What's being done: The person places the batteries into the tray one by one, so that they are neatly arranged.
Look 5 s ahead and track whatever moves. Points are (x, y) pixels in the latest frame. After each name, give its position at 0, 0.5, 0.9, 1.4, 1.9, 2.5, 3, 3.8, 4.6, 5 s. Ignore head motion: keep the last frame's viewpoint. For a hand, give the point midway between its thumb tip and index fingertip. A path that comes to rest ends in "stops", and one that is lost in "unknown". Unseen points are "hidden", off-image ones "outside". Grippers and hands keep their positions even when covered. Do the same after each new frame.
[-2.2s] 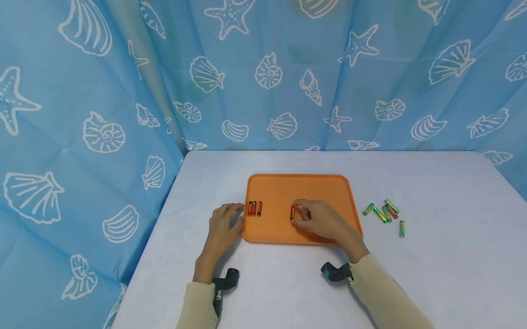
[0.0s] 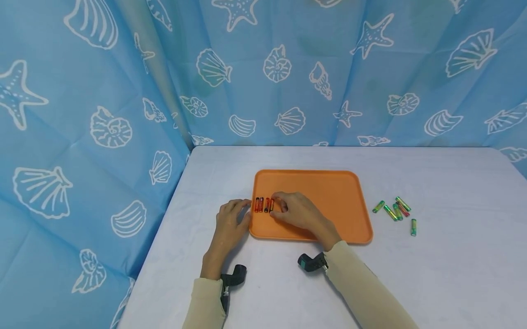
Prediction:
red and black battery: (404, 211) (404, 211) (404, 211) (404, 211) (404, 211) (404, 211) (404, 211) (403, 208) (365, 205) (350, 209)
right hand: (276, 205) (276, 204) (297, 201) (333, 204) (376, 202) (402, 207) (404, 209) (402, 209) (366, 207) (350, 209)

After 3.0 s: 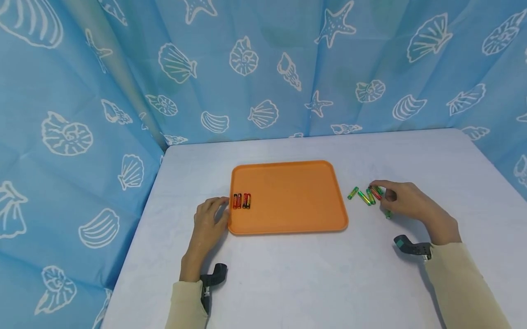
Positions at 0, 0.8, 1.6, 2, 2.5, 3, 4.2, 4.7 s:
red and black battery: (376, 195) (375, 194) (339, 194) (324, 198) (306, 200) (290, 202) (261, 201) (256, 200)
right hand: (375, 194) (374, 194) (339, 195) (325, 198) (308, 200) (292, 203) (265, 201) (260, 201)

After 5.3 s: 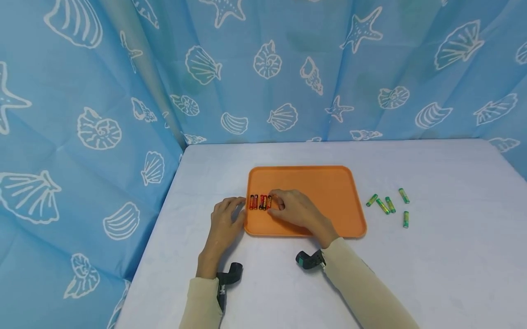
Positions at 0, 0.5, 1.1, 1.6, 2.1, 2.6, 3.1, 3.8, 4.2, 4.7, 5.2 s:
green battery: (371, 200) (371, 200) (371, 200) (371, 200) (371, 200) (373, 199) (373, 199) (344, 199) (326, 202) (313, 203) (303, 205)
right hand: (273, 203) (273, 203) (305, 197) (341, 198) (369, 197) (374, 199) (375, 199) (345, 202) (327, 204) (315, 204) (305, 206)

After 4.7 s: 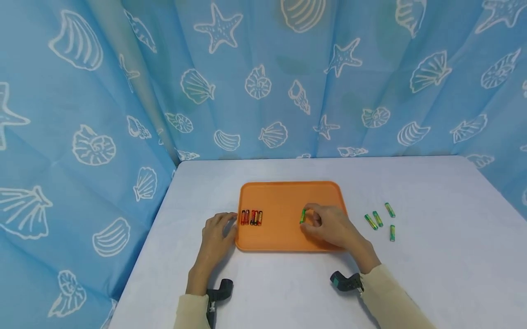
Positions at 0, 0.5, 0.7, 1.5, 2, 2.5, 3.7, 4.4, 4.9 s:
green battery: (303, 216) (293, 217) (288, 218) (272, 219) (265, 218) stops
right hand: (304, 217) (295, 218) (290, 219) (275, 220) (267, 218) (272, 215) (351, 218) (371, 219) (368, 221)

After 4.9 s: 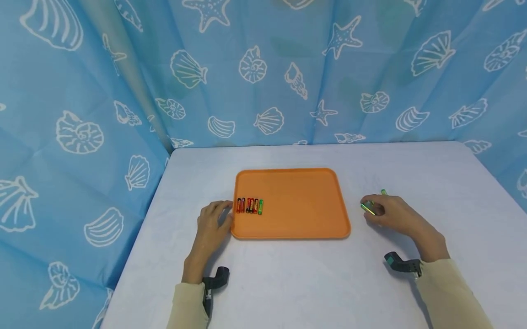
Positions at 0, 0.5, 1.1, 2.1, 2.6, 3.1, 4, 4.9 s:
green battery: (367, 209) (366, 209) (364, 209) (343, 205) (313, 206) (293, 208) (273, 207) (270, 206)
right hand: (364, 209) (367, 209) (366, 209) (344, 206) (315, 208) (296, 210) (277, 209) (274, 205)

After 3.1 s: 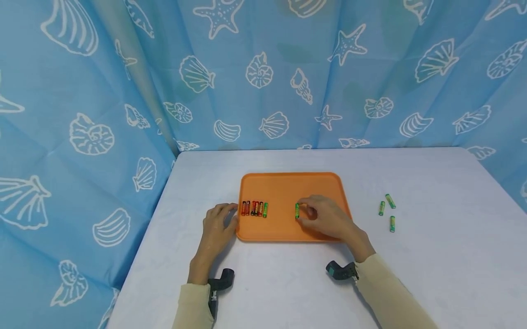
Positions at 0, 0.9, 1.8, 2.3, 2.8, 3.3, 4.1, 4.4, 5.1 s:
green battery: (297, 211) (277, 210) stops
green battery: (392, 223) (392, 223) (392, 223) (392, 223) (392, 223) (392, 223) (393, 222) (386, 220) (342, 214)
right hand: (300, 213) (282, 212) (278, 208) (308, 211) (352, 216) (386, 219) (392, 222) (385, 221) (343, 214)

